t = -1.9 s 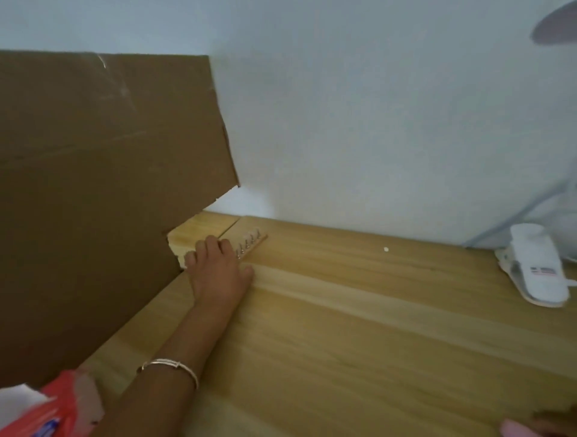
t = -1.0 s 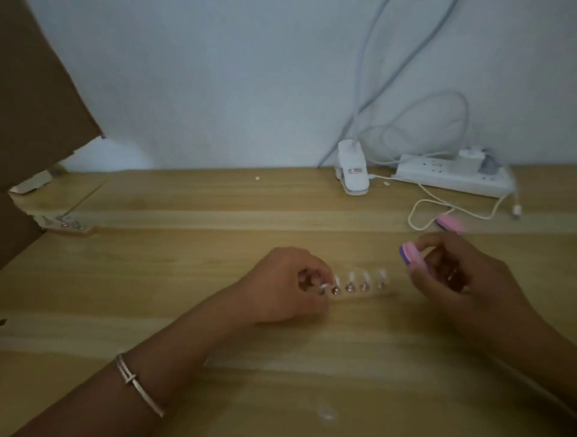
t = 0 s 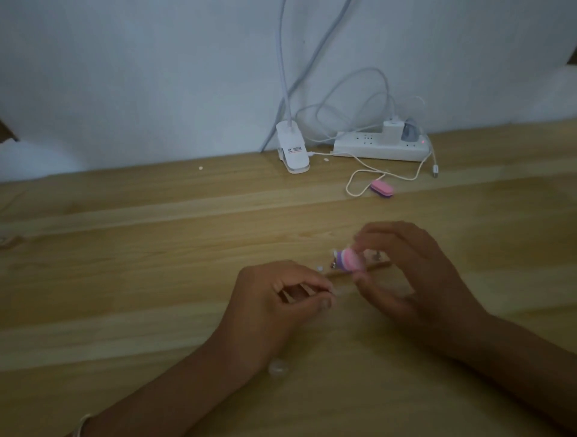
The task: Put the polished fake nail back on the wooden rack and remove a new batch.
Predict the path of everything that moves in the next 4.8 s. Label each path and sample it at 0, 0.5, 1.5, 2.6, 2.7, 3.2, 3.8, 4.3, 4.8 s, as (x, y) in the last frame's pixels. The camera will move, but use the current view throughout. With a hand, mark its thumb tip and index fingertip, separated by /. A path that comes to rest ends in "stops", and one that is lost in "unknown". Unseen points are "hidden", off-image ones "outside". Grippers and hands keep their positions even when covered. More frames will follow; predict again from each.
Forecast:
pink and purple nail buffer: (348, 260) (334, 283) (332, 282) (329, 294) (334, 284) (330, 296) (329, 298) (331, 287) (337, 283)
left hand: (330, 300)/(335, 291) (329, 294)/(333, 288) (330, 290)/(333, 283) (325, 292)/(340, 280) (328, 290)/(339, 280) (325, 290)/(335, 281) (337, 292)/(341, 283) stops
right hand: (357, 265)/(351, 248) (350, 273)/(329, 266) (348, 273)/(332, 264) (345, 282)/(331, 276) (348, 277)/(336, 269) (342, 284)/(329, 281) (344, 285)/(331, 279) (337, 296)/(321, 294) (351, 275)/(333, 269)

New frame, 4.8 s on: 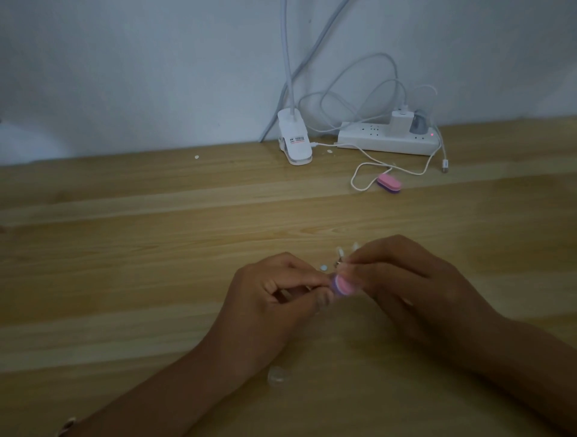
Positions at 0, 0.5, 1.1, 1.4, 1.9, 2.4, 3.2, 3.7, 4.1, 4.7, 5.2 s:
pink and purple nail buffer: (343, 285) (331, 302) (330, 295) (337, 279) (335, 281) (326, 302) (326, 304) (334, 294) (341, 280) (340, 284) (335, 294)
left hand: (339, 298)/(344, 288) (340, 297)/(344, 294) (337, 298)/(339, 289) (343, 289)/(339, 287) (324, 286)/(332, 281) (324, 286)/(331, 281) (328, 288)/(340, 289) (334, 293)/(347, 293) (325, 284)/(339, 302) stops
right hand: (358, 276)/(339, 269) (335, 316)/(322, 306) (353, 278)/(333, 270) (353, 272)/(336, 260) (354, 275)/(337, 262) (345, 286)/(327, 278) (346, 289)/(329, 274) (352, 282)/(337, 274) (356, 273)/(345, 272) (357, 274)/(343, 264) (356, 277)/(339, 276)

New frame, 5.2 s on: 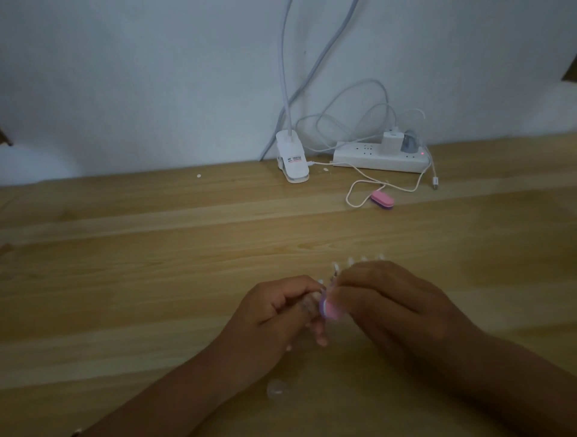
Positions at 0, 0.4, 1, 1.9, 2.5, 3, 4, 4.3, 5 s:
pink and purple nail buffer: (331, 307) (336, 296) (352, 273) (341, 296) (341, 290) (342, 296) (338, 297) (340, 300) (327, 321)
left hand: (319, 294)/(334, 314) (330, 309)/(339, 304) (331, 305)/(334, 301) (328, 304)/(339, 300) (326, 308)/(336, 302) (327, 312)/(338, 305) (333, 310)/(340, 299) (332, 312)/(338, 301) (328, 308)/(336, 296)
right hand: (351, 291)/(334, 290) (358, 288)/(336, 284) (378, 264)/(356, 257) (359, 287)/(337, 280) (361, 286)/(346, 272) (363, 290)/(344, 279) (356, 292)/(338, 277) (359, 289)/(338, 279) (346, 300)/(327, 296)

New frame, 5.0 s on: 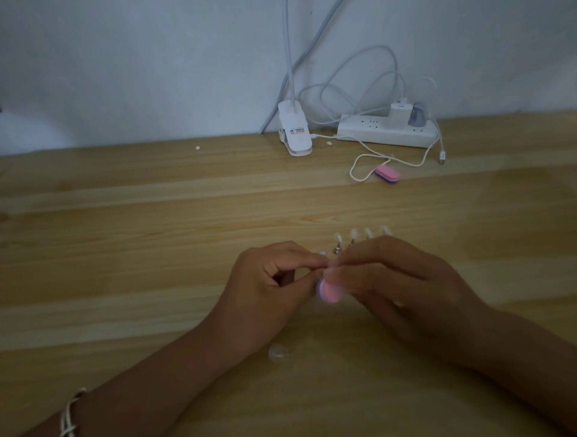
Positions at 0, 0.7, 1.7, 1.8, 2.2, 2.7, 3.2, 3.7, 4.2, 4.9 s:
pink and purple nail buffer: (329, 289) (336, 276) (350, 250) (328, 285) (339, 267) (335, 274) (339, 268) (337, 274) (343, 266) (332, 284)
left hand: (331, 276)/(339, 265) (334, 268)/(343, 266) (326, 265)/(336, 287) (327, 265)/(332, 290) (321, 263)/(329, 290) (326, 263)/(331, 291) (334, 274)/(338, 295) (340, 270)/(348, 282) (334, 274)/(344, 268) (334, 286)/(344, 271)
right hand: (350, 269)/(330, 265) (351, 270)/(339, 259) (366, 245)/(353, 237) (349, 268)/(330, 263) (357, 258)/(340, 253) (353, 264)/(335, 254) (363, 254)/(340, 247) (361, 259)/(335, 252) (370, 254)/(346, 250) (348, 282)/(326, 279)

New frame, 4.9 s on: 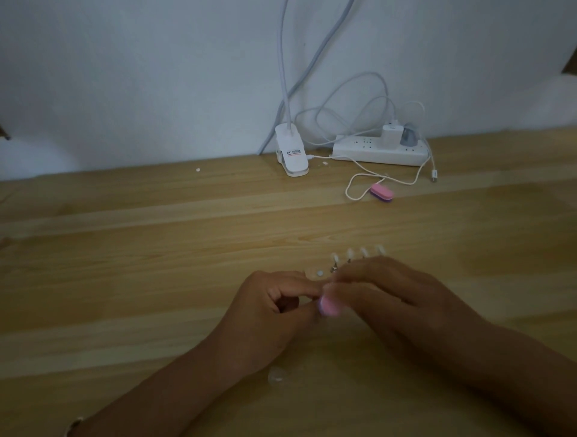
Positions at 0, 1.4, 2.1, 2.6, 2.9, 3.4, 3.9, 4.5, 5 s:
pink and purple nail buffer: (329, 305) (338, 301) (335, 301) (342, 284) (344, 278) (329, 300) (337, 287) (340, 294) (318, 322)
fake nail on metal stand: hidden hidden hidden (327, 292) (328, 290) hidden hidden (328, 305) hidden
right hand: (344, 303)/(323, 300) (353, 287)/(337, 277) (357, 291)/(330, 284) (359, 279)/(341, 266) (362, 274)/(345, 262) (348, 290)/(327, 281) (356, 280)/(335, 270) (360, 288)/(335, 278) (338, 320)/(312, 308)

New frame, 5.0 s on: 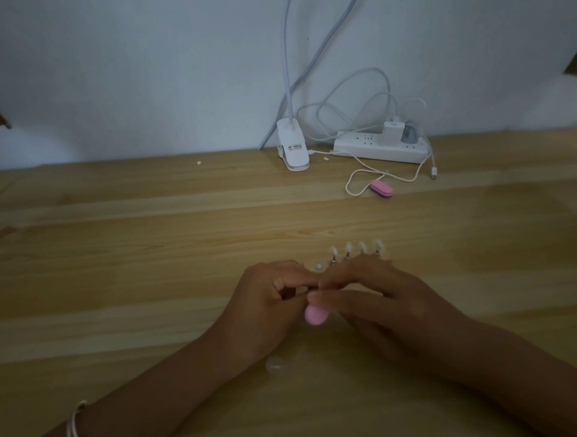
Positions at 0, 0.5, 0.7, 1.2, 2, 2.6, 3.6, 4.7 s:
wooden fake nail rack: hidden hidden hidden hidden (351, 265) (330, 273) (328, 277) (330, 279)
pink and purple nail buffer: (316, 313) (334, 286) (328, 299) (327, 291) (407, 207) (373, 235) (362, 246) (358, 247)
fake nail on metal stand: hidden hidden hidden hidden (314, 263) (304, 262) (294, 264) (294, 274)
fake nail on metal stand: (334, 256) (334, 256) (334, 256) (334, 256) (334, 256) (310, 266) (308, 269) (312, 274)
left hand: (324, 296)/(342, 281) (336, 291)/(344, 279) (334, 293)/(347, 284) (326, 282)/(335, 301) (316, 267)/(325, 263) (302, 268)/(311, 264) (290, 273)/(299, 270) (310, 275)/(316, 265)
right hand: (336, 310)/(310, 299) (350, 281)/(332, 268) (346, 286)/(325, 271) (348, 277)/(331, 265) (401, 218)/(404, 205) (368, 245)/(366, 233) (363, 258)/(359, 247) (356, 258)/(357, 248)

